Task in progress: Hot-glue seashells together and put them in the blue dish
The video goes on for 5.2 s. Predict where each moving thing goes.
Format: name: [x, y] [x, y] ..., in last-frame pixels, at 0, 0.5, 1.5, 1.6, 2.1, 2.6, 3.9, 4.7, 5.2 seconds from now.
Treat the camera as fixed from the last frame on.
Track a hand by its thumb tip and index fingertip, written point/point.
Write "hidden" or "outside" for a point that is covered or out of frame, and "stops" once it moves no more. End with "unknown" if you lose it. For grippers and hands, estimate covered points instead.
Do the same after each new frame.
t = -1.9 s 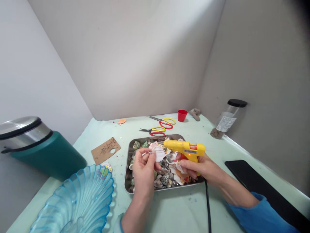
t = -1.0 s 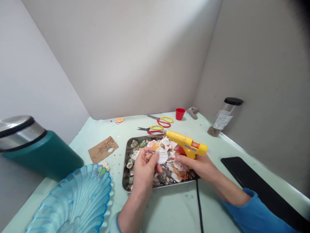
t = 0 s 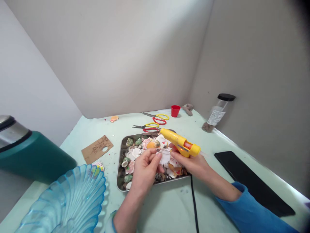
yellow hot glue gun: [181, 143] [181, 144] [180, 145] [181, 144] [180, 145] [180, 146] [172, 151] stops
white scallop shell: [164, 157] [164, 157] [164, 158] [164, 159] [164, 160] [164, 160] [148, 150] stops
left hand: [162, 153]/[161, 154] [164, 153]/[159, 156] [165, 153]/[163, 159] [165, 154]/[162, 160] [165, 154]/[162, 161] [164, 154]/[161, 161] [150, 146]/[151, 145] stops
right hand: [171, 151]/[169, 148] [171, 152]/[170, 149] [171, 153]/[171, 152] [171, 154]/[170, 151] [171, 155]/[170, 152] [170, 155]/[170, 154] [167, 160]/[165, 160] stops

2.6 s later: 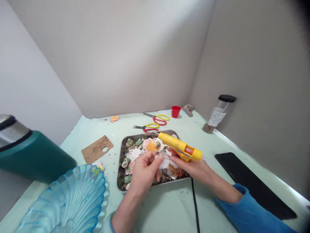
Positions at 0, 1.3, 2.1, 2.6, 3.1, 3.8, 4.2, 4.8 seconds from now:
yellow hot glue gun: [181, 147] [172, 152] [174, 151] stops
white scallop shell: [164, 161] [148, 151] [149, 149] [149, 150] [146, 147] [148, 149] [150, 151] [147, 150]
left hand: [165, 155]/[161, 162] [150, 147]/[151, 146] [150, 147]/[151, 146] [150, 147]/[151, 147] [147, 146]/[147, 144] [149, 147]/[150, 145] [151, 147]/[152, 147] [148, 146]/[149, 145]
right hand: [171, 156]/[171, 155] [167, 161]/[165, 161] [167, 159]/[167, 160] stops

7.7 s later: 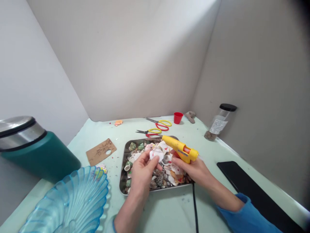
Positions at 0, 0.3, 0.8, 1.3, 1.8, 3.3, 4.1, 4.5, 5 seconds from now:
yellow hot glue gun: [181, 148] [182, 146] [182, 146] [174, 144] [173, 143] [175, 148] [175, 150] stops
white scallop shell: [156, 155] [155, 157] [156, 158] [155, 160] [157, 159] [159, 162] [151, 153] stops
left hand: [160, 155]/[158, 152] [157, 154]/[157, 156] [158, 155]/[157, 154] [159, 154]/[157, 157] [158, 152]/[158, 157] [162, 156]/[159, 163] [155, 152]/[150, 151] [153, 151]/[151, 150] [148, 148]/[151, 150]
right hand: [171, 158]/[171, 155] [173, 155]/[172, 152] [173, 156]/[172, 152] [167, 153]/[167, 151] [163, 154]/[164, 152] [165, 156]/[163, 153] [168, 159]/[165, 157] stops

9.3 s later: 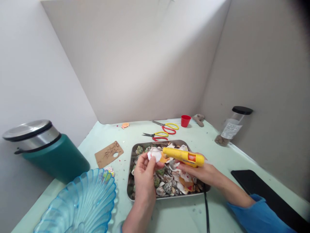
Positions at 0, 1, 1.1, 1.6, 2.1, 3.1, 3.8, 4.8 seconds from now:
left hand: [157, 155]/[153, 154] [156, 154]/[153, 151] [156, 154]/[154, 152] [159, 155]/[160, 155] [158, 155]/[161, 156] [157, 154]/[156, 154] stops

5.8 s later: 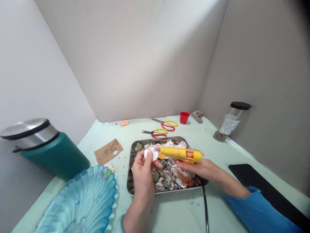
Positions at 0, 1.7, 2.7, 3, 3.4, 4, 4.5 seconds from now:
yellow hot glue gun: [183, 154] [189, 147] [185, 148] [188, 145] [187, 147] [184, 150] [184, 150]
white scallop shell: [151, 154] [169, 165] [165, 159] [170, 158] [170, 163] stops
left hand: [154, 150]/[152, 152] [166, 154]/[167, 157] [159, 151]/[160, 153] [165, 154]/[163, 153] [173, 160]/[168, 155] [171, 157]/[168, 158] [172, 158]/[169, 158]
right hand: [176, 164]/[174, 163] [176, 157]/[175, 153] [174, 159]/[172, 154] [176, 155]/[175, 152] [176, 155]/[175, 153] [174, 157]/[174, 154] [174, 158]/[174, 157]

